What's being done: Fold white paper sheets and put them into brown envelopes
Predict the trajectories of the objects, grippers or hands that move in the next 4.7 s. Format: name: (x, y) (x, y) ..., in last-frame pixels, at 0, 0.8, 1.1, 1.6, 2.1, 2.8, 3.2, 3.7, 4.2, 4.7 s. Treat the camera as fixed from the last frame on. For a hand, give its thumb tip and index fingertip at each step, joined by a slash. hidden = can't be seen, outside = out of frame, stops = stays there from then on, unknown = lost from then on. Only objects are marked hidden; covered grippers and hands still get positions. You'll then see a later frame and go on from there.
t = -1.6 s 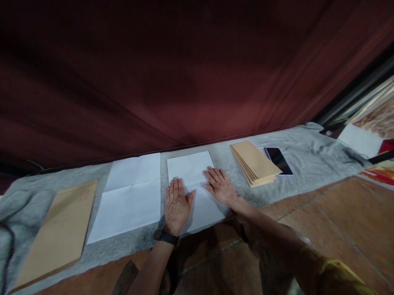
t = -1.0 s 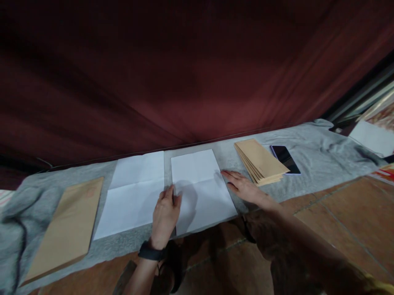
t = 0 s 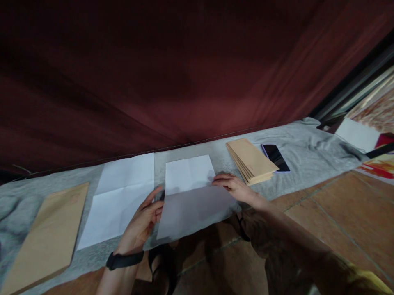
white paper sheet: (192, 192) (189, 173) (191, 173) (191, 177) stops
left hand: (166, 204)/(164, 189) (171, 193)/(169, 202) (174, 192)/(170, 203) (172, 192)/(170, 201) (173, 191)/(171, 200) (173, 192)/(171, 201) (173, 191)/(170, 199) (200, 197)/(194, 180) (201, 202)/(192, 185) (192, 204)/(178, 188)
right hand: (221, 186)/(210, 186) (218, 179)/(219, 184) (218, 179)/(221, 184) (218, 179)/(221, 183) (217, 177)/(218, 175) (186, 198)/(185, 183) unknown

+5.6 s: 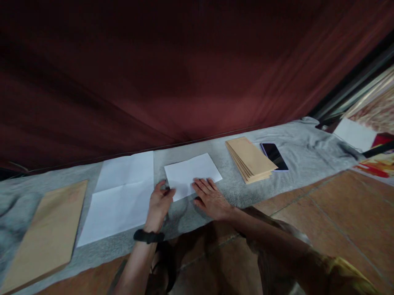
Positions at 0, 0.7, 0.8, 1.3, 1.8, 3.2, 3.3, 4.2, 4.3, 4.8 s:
white paper sheet: (192, 175) (185, 181) (185, 184) (190, 187) (191, 187) (189, 180) stops
left hand: (176, 189)/(168, 182) (196, 205)/(191, 200) (201, 208)/(197, 204) (214, 226)/(215, 226) (168, 210)/(177, 190) (177, 194)/(176, 201) (177, 193)/(175, 201) (177, 191)/(174, 198) (177, 192)/(174, 198) (178, 191)/(173, 188)
right hand: (195, 201)/(192, 186) (206, 186)/(195, 180) (207, 186)/(195, 181) (211, 187)/(198, 185) (214, 187)/(201, 184) (207, 183)/(210, 186) (207, 183)/(210, 185) (208, 182)/(209, 179) (208, 182)/(208, 176) (195, 189)/(194, 177)

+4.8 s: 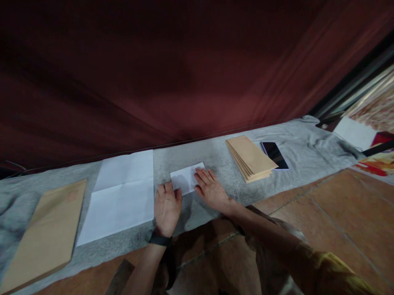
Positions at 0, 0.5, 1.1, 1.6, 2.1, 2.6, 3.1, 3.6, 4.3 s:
left hand: (178, 190)/(173, 187) (200, 198)/(193, 182) (201, 204)/(197, 186) (197, 205)/(189, 186) (196, 205)/(190, 187) (194, 205)/(189, 187) (113, 199)/(99, 192) (65, 239)/(29, 252) (66, 237)/(27, 255)
right hand: (195, 188)/(194, 176) (196, 190)/(194, 176) (201, 184)/(201, 171) (204, 182)/(205, 169) (193, 187)/(190, 174) (197, 178)/(197, 167) stops

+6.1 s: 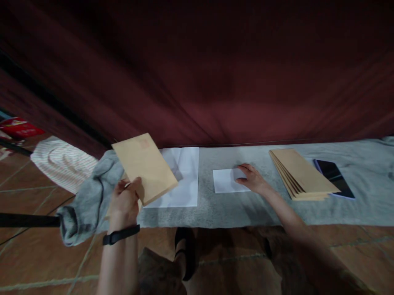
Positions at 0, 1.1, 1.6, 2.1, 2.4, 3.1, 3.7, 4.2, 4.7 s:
white paper sheet: (231, 180) (232, 180) (239, 179) (245, 172) (246, 174) (257, 181) (258, 193) (259, 200) (251, 193)
brown envelope: (145, 168) (188, 182) (190, 184) (193, 187) stops
left hand: (140, 178)/(136, 181) (197, 190)/(191, 186) (200, 191)/(197, 192) (216, 193)/(214, 198) (253, 210)/(253, 214) (257, 197)/(254, 196) (248, 197)/(244, 199) (245, 197)/(240, 198) (219, 197)/(214, 175)
right hand: (238, 179)/(236, 169) (239, 180)/(240, 171) (249, 176)/(248, 174) (254, 177)/(258, 177) (255, 179)/(258, 179) (261, 183)/(258, 181) (264, 179)/(262, 179) (260, 184)/(258, 184) unknown

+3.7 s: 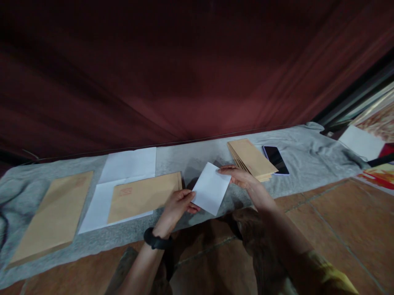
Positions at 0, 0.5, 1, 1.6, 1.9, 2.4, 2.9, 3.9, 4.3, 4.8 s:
white paper sheet: (211, 188) (212, 196) (205, 190) (199, 184) (199, 184) (199, 183) (202, 182) (205, 177) stops
left hand: (201, 194)/(199, 197) (199, 195)/(195, 197) (179, 199)/(172, 177) (178, 205)/(173, 179) (178, 205)/(173, 178) (177, 206)/(174, 177) (175, 204)/(173, 176) stops

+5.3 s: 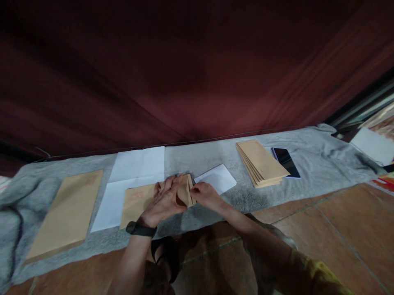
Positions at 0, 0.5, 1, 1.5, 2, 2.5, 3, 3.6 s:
right hand: (192, 193)/(189, 197) (187, 196)/(185, 197) (184, 195)/(184, 195) (189, 185)/(186, 183) (222, 173)/(228, 165) (218, 176)/(224, 172) (224, 167)/(225, 168) (218, 169)/(219, 170)

